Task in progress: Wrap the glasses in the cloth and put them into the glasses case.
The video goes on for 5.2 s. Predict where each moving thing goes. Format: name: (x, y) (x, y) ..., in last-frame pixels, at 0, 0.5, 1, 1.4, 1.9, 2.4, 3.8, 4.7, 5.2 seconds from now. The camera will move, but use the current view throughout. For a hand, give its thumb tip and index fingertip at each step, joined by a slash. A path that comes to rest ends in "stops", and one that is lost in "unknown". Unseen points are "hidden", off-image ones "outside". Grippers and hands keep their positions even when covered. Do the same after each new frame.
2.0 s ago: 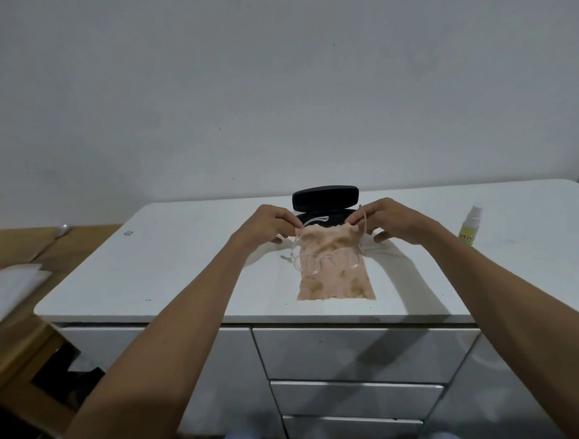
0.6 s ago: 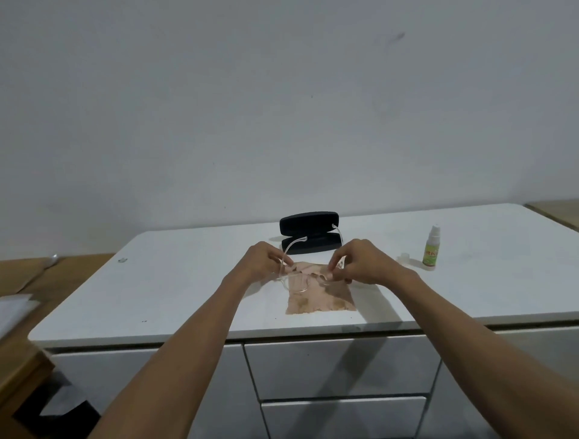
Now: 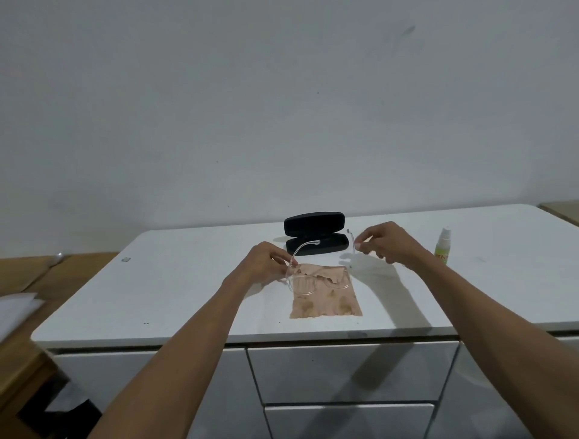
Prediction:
left hand: (295, 272)/(297, 266) (296, 270)/(297, 271) (290, 263)/(292, 267) (294, 266)/(294, 264) (285, 261)/(287, 260) (296, 224)/(299, 275) (302, 307)/(302, 303) (297, 274)/(299, 277) (290, 264)/(284, 254)
right hand: (360, 248)/(359, 250) (335, 275)/(335, 272) (337, 253)/(338, 259) (336, 266)/(336, 261) (349, 248)/(346, 256) (335, 238)/(343, 267) (356, 303)/(343, 299) (348, 271)/(346, 272) (354, 258)/(363, 262)

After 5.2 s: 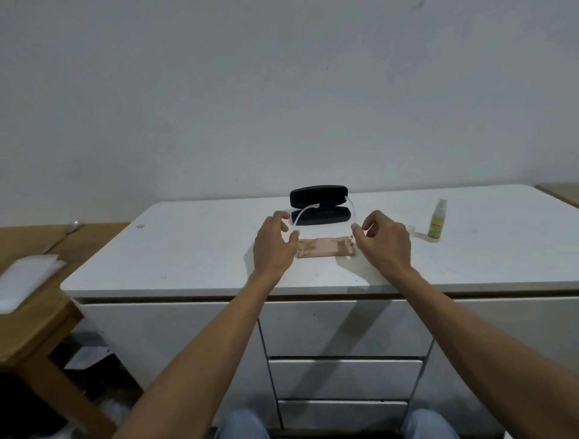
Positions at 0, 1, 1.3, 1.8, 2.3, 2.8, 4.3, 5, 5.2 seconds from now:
peach cleaning cloth: (325, 247) (319, 249) (322, 249) (323, 248) (319, 228) (321, 208) (317, 213) hidden hidden
clear-framed glasses: (325, 242) (318, 242) (322, 242) (323, 243) (320, 224) (321, 205) (317, 210) hidden hidden
left hand: (296, 229)/(290, 220) (293, 238)/(302, 232) (315, 246)/(311, 231) (310, 254)/(311, 234) (304, 230)/(309, 211) (308, 212)/(309, 195) (275, 210)/(287, 202) (298, 208)/(299, 204) (297, 218)/(298, 208)
right hand: (356, 224)/(363, 229) (335, 233)/(325, 230) (333, 245)/(333, 229) (337, 253)/(332, 232) (334, 233)/(331, 214) (336, 217)/(329, 197) (340, 193)/(340, 183) (335, 208)/(333, 204) (337, 217)/(334, 209)

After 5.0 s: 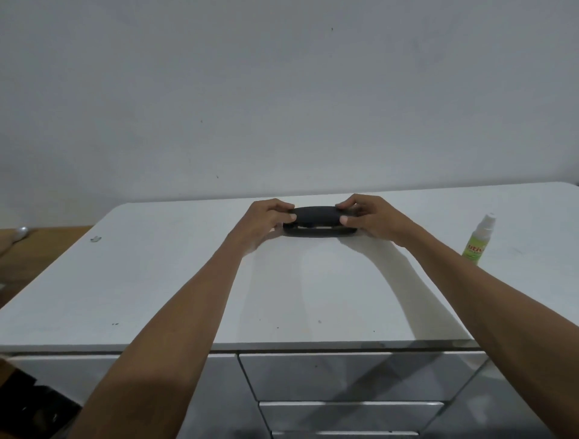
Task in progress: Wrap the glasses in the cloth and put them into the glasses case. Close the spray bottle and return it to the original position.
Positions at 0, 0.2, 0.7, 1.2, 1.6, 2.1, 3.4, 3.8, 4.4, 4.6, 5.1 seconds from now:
black glasses case: (319, 221) (319, 223) (319, 223) (313, 192) stops
small spray bottle with green label: (478, 241) (478, 241) (478, 241) (478, 241) (478, 241) (478, 241) (475, 240) (470, 237) (381, 194) (358, 183) (354, 178)
clear spray bottle cap: (439, 251) (439, 251) (439, 251) (439, 251) (439, 251) (439, 251) (487, 214) (479, 214) (383, 175) (360, 167) (356, 162)
left hand: (294, 218)/(295, 212) (292, 231)/(294, 216) (299, 238)/(293, 217) (295, 209)/(289, 192) (296, 207)/(293, 188) (394, 224)/(388, 204) (486, 222)/(493, 209) (401, 240)/(388, 219) (362, 230)/(329, 215) (364, 231)/(329, 213) (363, 230)/(328, 210)
right hand: (341, 218)/(338, 212) (343, 229)/(339, 219) (341, 237)/(338, 217) (335, 201)/(331, 186) (337, 206)/(331, 190) (419, 170)/(421, 144) (472, 244)/(483, 235) (467, 242)/(474, 231) (378, 198)/(384, 189) (355, 187)/(362, 177) (353, 184)/(358, 171)

